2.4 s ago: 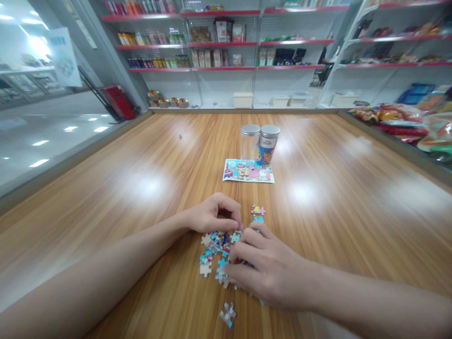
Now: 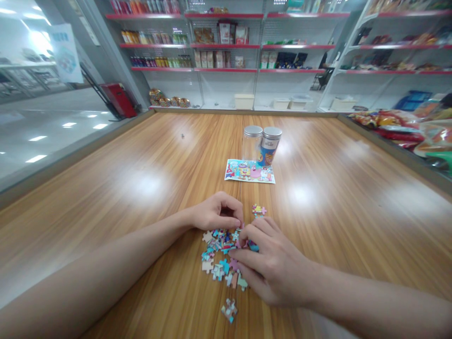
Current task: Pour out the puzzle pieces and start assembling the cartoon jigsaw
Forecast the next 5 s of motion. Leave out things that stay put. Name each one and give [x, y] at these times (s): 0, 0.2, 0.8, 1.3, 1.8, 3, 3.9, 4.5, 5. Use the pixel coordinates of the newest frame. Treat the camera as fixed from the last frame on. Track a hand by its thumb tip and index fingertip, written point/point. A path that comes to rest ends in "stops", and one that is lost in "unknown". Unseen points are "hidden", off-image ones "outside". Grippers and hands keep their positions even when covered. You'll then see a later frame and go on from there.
left hand: [244, 228]/[240, 230] [245, 227]/[240, 230] [241, 224]/[237, 226] [220, 238]/[214, 222] [224, 227]/[215, 218] [219, 234]/[223, 227] [201, 233]/[203, 224] [200, 238]/[198, 232] [201, 239]/[202, 234]
right hand: [239, 263]/[237, 261] [240, 263]/[235, 257] [240, 267]/[237, 262] [237, 267]/[232, 259] [235, 271]/[229, 261] [236, 267]/[235, 262] [238, 268]/[238, 265] [241, 263]/[240, 264] [234, 310]/[213, 262]

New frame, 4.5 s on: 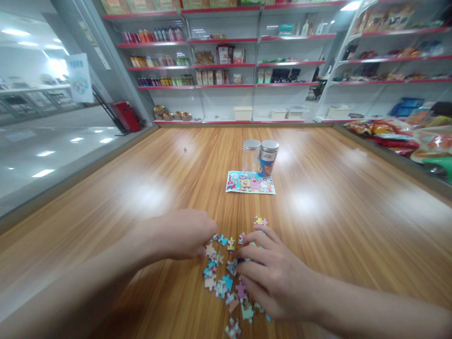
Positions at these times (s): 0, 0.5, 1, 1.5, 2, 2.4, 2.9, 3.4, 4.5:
pile of loose puzzle pieces: [228, 277] [225, 280] [228, 268] [231, 270] [230, 270] [230, 271] [234, 270] [236, 274] [236, 285]
left hand: [203, 252]/[201, 246] [204, 252]/[205, 248] [204, 256]/[205, 248] [205, 247]/[207, 250] [199, 274]/[204, 263] [211, 278]/[209, 266] [219, 269]/[221, 260] [227, 273]/[221, 262] [224, 290]/[226, 279]
right hand: [245, 277]/[243, 279] [239, 329]/[216, 277] [239, 331]/[233, 305] outside/[233, 306] [241, 330]/[240, 308] [240, 326]/[238, 306] [242, 334]/[237, 310] [243, 325]/[241, 312] [245, 318]/[249, 313]

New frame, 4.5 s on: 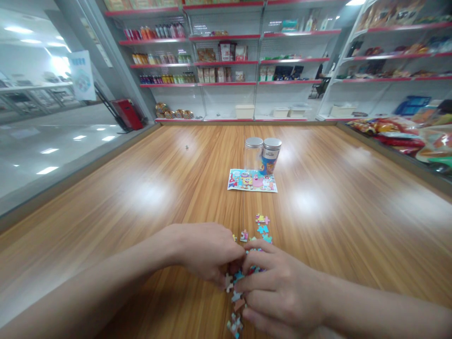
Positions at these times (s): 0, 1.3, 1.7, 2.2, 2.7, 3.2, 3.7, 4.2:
pile of loose puzzle pieces: [237, 282] [272, 280] [277, 291] [278, 286] [277, 286] [276, 288] stops
pink and yellow puzzle piece: hidden hidden [283, 269] [285, 245] [288, 244] [283, 247] [286, 242] [284, 238]
left hand: [225, 287]/[227, 276] [260, 275]/[269, 261] [266, 292]/[271, 287] [261, 288]/[267, 287] [260, 285]/[268, 284] [257, 278]/[272, 278] [261, 281]/[271, 285] [260, 282]/[274, 281]
right hand: [247, 314]/[250, 309] [296, 250]/[286, 246] [283, 279]/[273, 266] [291, 243]/[289, 253] [291, 253]/[285, 247] [295, 270]/[288, 264] [291, 239]/[292, 244] [291, 275]/[279, 270]

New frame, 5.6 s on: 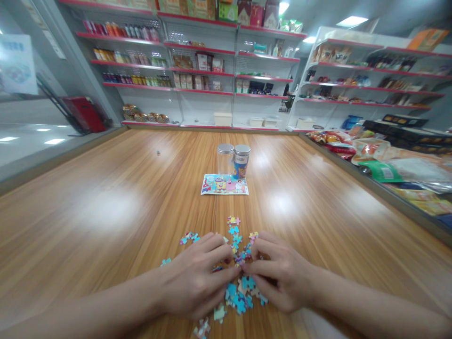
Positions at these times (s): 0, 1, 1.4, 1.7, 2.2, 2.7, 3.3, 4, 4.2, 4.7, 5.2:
pile of loose puzzle pieces: [242, 289] [243, 287] [243, 286] [243, 288] [243, 288] [243, 290] [243, 289] [236, 289] [235, 289] [226, 275] [226, 275]
green puzzle piece with tan back: hidden hidden [241, 262] [243, 263] [241, 264] [241, 261] [241, 263] [244, 264] [245, 265] [243, 257] [237, 239]
left hand: [230, 280]/[242, 274] [228, 280]/[248, 270] [228, 278]/[245, 271] [230, 282]/[248, 275] [229, 284]/[238, 283] [231, 288]/[242, 277] [230, 285]/[240, 278] [226, 260]/[234, 259] [226, 250]/[233, 243] [224, 260]/[231, 252] [224, 229]/[228, 232]
right hand: [257, 276]/[255, 281] [257, 275]/[250, 279] [257, 265]/[248, 267] [256, 264]/[250, 268] [252, 262]/[249, 263] [247, 263]/[247, 262] [248, 263]/[248, 262] [248, 266]/[250, 262] [247, 266]/[250, 263] [248, 263]/[251, 266] [234, 240]/[235, 245]

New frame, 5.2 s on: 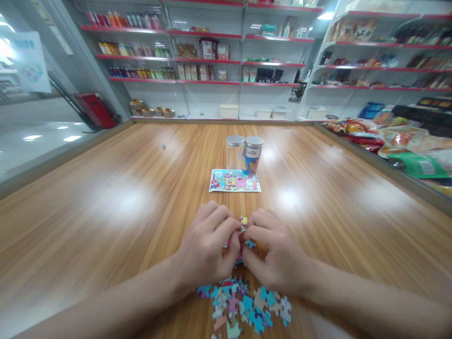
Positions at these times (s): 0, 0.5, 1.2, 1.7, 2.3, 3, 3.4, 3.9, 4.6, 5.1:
yellow puzzle piece: hidden hidden [241, 242] [233, 219] [228, 220] [229, 220] stops
green puzzle piece with tan back: [250, 244] [253, 253] [258, 265] stops
left hand: [235, 232]/[240, 236] [234, 258]/[239, 262] [238, 247]/[242, 252] [232, 217]/[231, 223] [226, 215]/[229, 216] [226, 218]/[230, 218] [226, 218]/[230, 220] [225, 217]/[234, 219] [230, 220]/[235, 216] [229, 220]/[233, 216]
right hand: [247, 245]/[248, 251] [252, 266]/[249, 254] [247, 244]/[251, 244] [250, 231]/[251, 236] [254, 231]/[252, 235] [251, 225]/[247, 224] [252, 223]/[249, 224] stops

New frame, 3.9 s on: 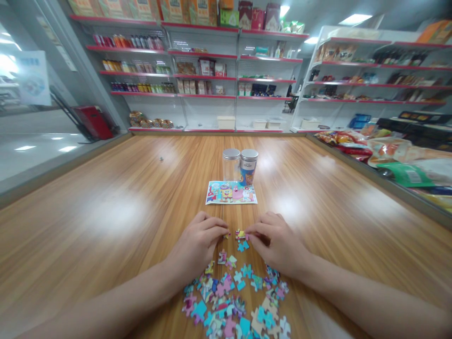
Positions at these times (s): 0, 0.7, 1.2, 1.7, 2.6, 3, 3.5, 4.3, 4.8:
yellow puzzle piece: [227, 234] [230, 233] [229, 232] [231, 232] [234, 235] [235, 235] [237, 235] [234, 232] [233, 234]
turquoise puzzle piece: [243, 246] [243, 246] [243, 246] [241, 247] [244, 259] stops
left hand: [222, 230]/[231, 232] [227, 233]/[232, 229] [226, 233]/[230, 228] [226, 233]/[231, 231] [230, 235]/[234, 231] [231, 236]/[234, 232] [223, 236]/[237, 231] [219, 247]/[241, 237] [232, 276]/[251, 262]
right hand: [250, 235]/[247, 237] [250, 234]/[245, 236] [250, 234]/[246, 235] [251, 249]/[247, 255] [249, 234]/[244, 235] [248, 235]/[243, 234] [247, 236]/[245, 237] [251, 235]/[251, 238] [257, 236]/[259, 242]

